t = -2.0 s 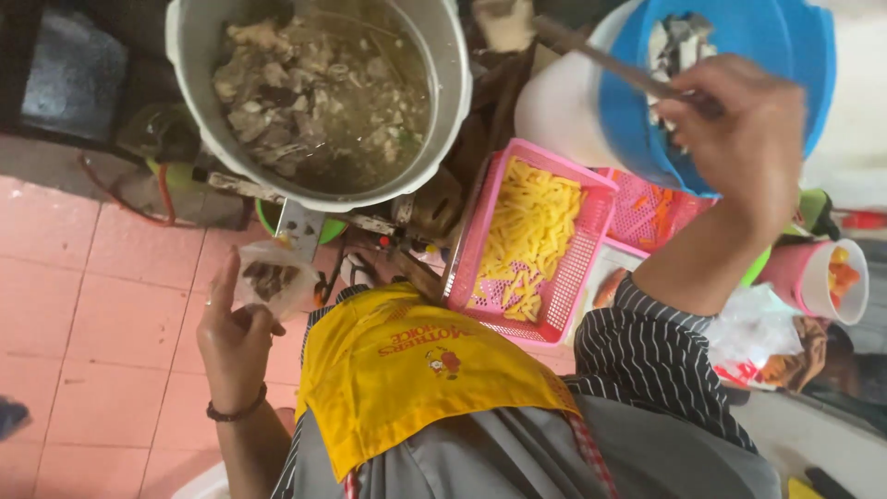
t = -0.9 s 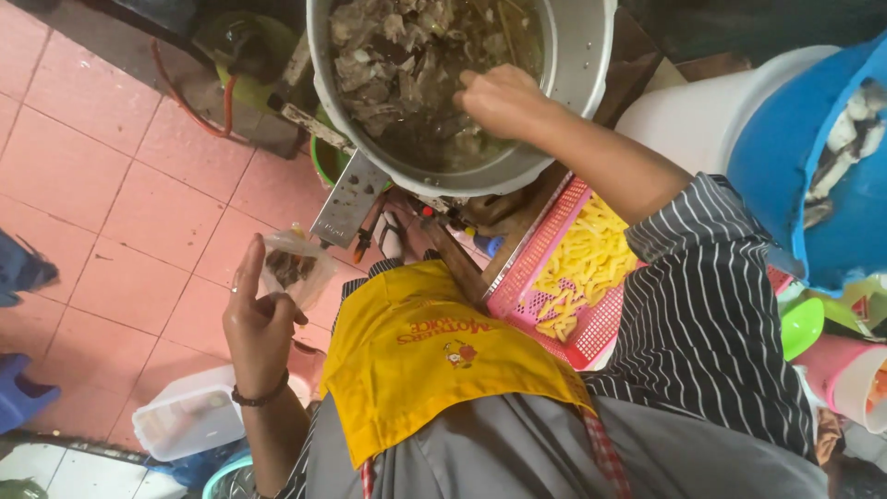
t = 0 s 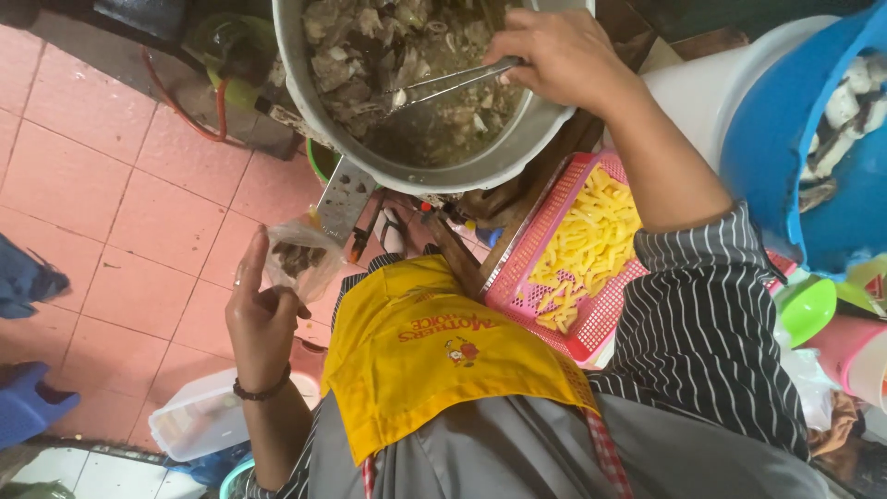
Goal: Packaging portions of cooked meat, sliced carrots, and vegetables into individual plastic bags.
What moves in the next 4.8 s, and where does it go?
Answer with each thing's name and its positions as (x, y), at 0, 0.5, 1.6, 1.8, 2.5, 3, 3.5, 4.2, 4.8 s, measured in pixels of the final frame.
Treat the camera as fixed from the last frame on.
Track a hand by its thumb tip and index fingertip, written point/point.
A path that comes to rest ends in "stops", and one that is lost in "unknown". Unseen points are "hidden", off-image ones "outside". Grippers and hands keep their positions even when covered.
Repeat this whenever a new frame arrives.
metal tongs: (455, 80) outside (437, 112) (470, 110) outside (445, 119) (430, 89) (428, 115) (409, 105)
clear plastic bag with meat: (301, 259) (323, 248) (302, 266) (304, 260) (315, 252) (302, 267) (288, 273) stops
small meaty bone piece: (394, 101) (835, 56) hidden hidden hidden hidden hidden hidden hidden
flat white rib bone: hidden hidden hidden (416, 117) outside hidden hidden hidden hidden
left hand: (286, 293)/(262, 233) (305, 277)/(293, 212) (288, 298)/(263, 238) (291, 292)/(265, 233) (301, 286)/(285, 220) (294, 302)/(267, 239) (282, 306)/(251, 244) stops
right hand: (508, 81)/(493, 60) (867, 240)/outside (466, 112)/(465, 100) (515, 111)/(508, 95) outside/(884, 240) (516, 120)/(496, 108) (479, 100)/(478, 85) (457, 109)/(452, 96) (431, 88)/(435, 81)

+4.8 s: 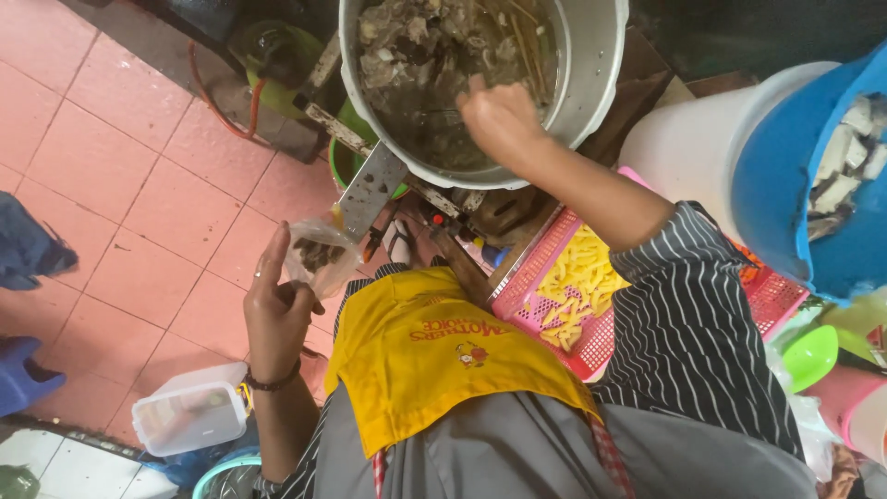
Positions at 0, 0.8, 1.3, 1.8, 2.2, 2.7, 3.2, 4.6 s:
metal tongs: (449, 112) (519, 12) (466, 71) (428, 112) (452, 141) (467, 132) (677, 153) (448, 119)
clear plastic bag with meat: (322, 258) (327, 252) (316, 261) (318, 262) (329, 262) (333, 258) (347, 246) (331, 251)
grayish meaty bone piece: hidden hidden hidden hidden hidden (418, 148) (616, 106) hidden
left hand: (306, 291)/(286, 227) (310, 286)/(290, 222) (305, 296)/(284, 232) (303, 293)/(287, 231) (307, 293)/(295, 231) (312, 292)/(299, 228) (324, 272)/(325, 209) (309, 282)/(298, 221)
right hand: (473, 98)/(476, 92) (544, 55)/(552, 30) (463, 122)/(469, 127) (438, 124)/(457, 116) (473, 138)/(490, 136) (511, 131)/(514, 132) (698, 211)/(728, 189) (472, 131)/(468, 110)

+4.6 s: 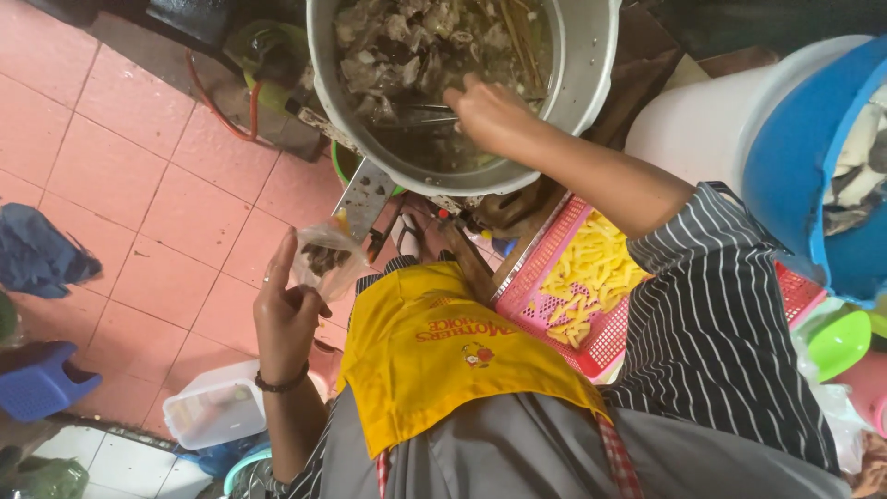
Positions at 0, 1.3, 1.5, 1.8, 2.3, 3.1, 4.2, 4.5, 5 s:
metal tongs: (438, 114) (428, 106) (427, 105) (465, 97) hidden hidden (430, 121) (451, 109) (445, 110)
clear plastic bag with meat: (328, 261) (328, 261) (324, 262) (323, 261) (315, 259) (307, 250) (370, 244) (360, 254) (353, 265)
left hand: (310, 294)/(293, 234) (313, 293)/(293, 234) (308, 293)/(289, 236) (309, 292)/(289, 232) (298, 291)/(280, 230) (286, 277)/(271, 215) (338, 270)/(339, 208) (336, 283)/(332, 219) (331, 299)/(320, 231)
right hand: (464, 124)/(458, 102) (460, 96)/(440, 92) (474, 96)/(455, 88) (502, 93)/(495, 81) (446, 110)/(447, 111) (418, 137)/(418, 124) (468, 132)/(461, 130) (496, 120)/(492, 119) (453, 120)/(454, 121)

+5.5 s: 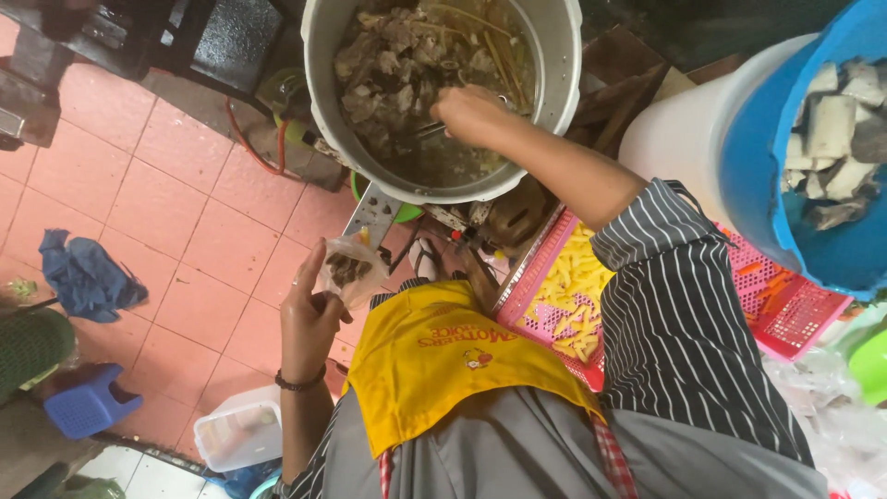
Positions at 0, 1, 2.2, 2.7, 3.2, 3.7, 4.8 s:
metal tongs: (435, 129) (445, 80) (441, 88) (442, 53) (431, 42) (407, 17) (408, 238)
clear plastic bag with meat: (352, 270) (355, 268) (349, 269) (359, 262) (334, 285) (327, 288) (317, 277)
left hand: (337, 304)/(321, 242) (339, 300)/(324, 239) (335, 302)/(314, 243) (343, 292)/(327, 236) (326, 314)/(302, 260) (316, 319)/(290, 263) (301, 313)/(286, 237)
right hand: (449, 136)/(441, 120) (479, 103)/(473, 81) (470, 106)/(467, 87) (485, 70)/(464, 47) (463, 67)/(466, 41) (439, 43)/(445, 37) (450, 247)/(440, 233)

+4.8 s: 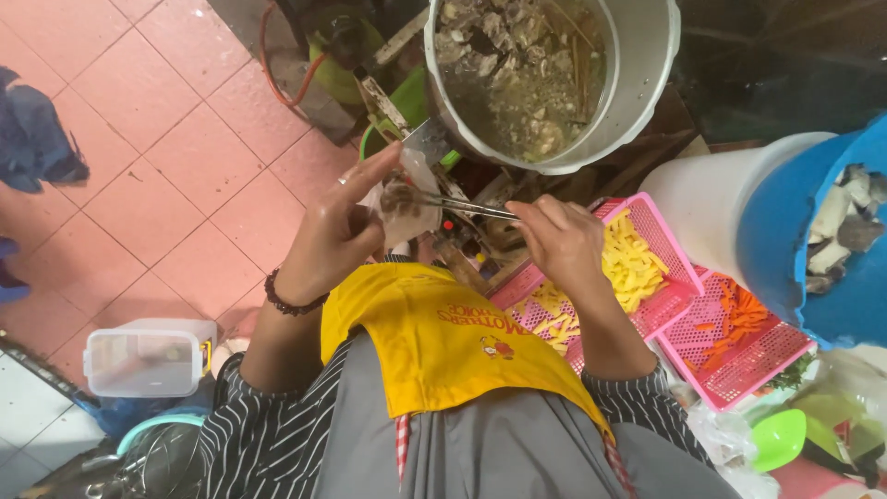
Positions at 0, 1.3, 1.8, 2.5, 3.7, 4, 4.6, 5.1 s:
metal tongs: (468, 207) (637, 153) (624, 280) (615, 276) stops
clear plastic bag with meat: (403, 202) (375, 188) (510, 218) (629, 231) (693, 199) (610, 196) (560, 248) (587, 269)
left hand: (370, 231)/(396, 152) (372, 216)/(389, 141) (580, 248)/(648, 213) (793, 306)/(850, 297) outside (729, 273)/(761, 251) (625, 314)/(650, 298) (653, 274)/(660, 262)
right hand: (514, 225)/(513, 209) (659, 207)/(672, 176) (646, 302)/(658, 283) (778, 390)/(736, 330) (770, 325)/(763, 292) (593, 364)/(585, 333) (603, 394)/(602, 375) (679, 477)/(686, 479)

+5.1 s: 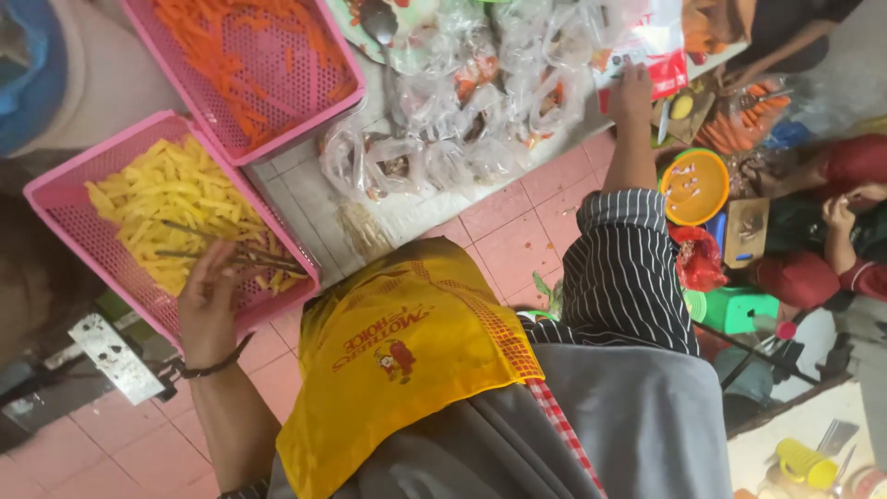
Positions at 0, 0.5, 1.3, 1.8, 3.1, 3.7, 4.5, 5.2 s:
empty clear plastic bag: hidden (628, 34) (356, 200) (265, 237) (230, 272) (230, 325) (218, 334) (155, 322)
metal spoon: (380, 28) (380, 28) (380, 28) (380, 28) (380, 28) (380, 28) (380, 28) (339, 76)
left hand: (230, 269)/(223, 242) (227, 264)/(221, 236) (380, 282)/(340, 230) (257, 294)/(269, 284) (221, 329)/(205, 316) (167, 363)/(201, 372) (196, 312)/(189, 314) (153, 331)/(119, 308)
right hand: (616, 79)/(621, 69) (630, 56)/(639, 56) (376, 211)/(382, 215) (268, 310)/(285, 290) (281, 280)/(297, 274) (271, 267)/(245, 272) (214, 323)/(201, 314) (324, 137)/(336, 118)

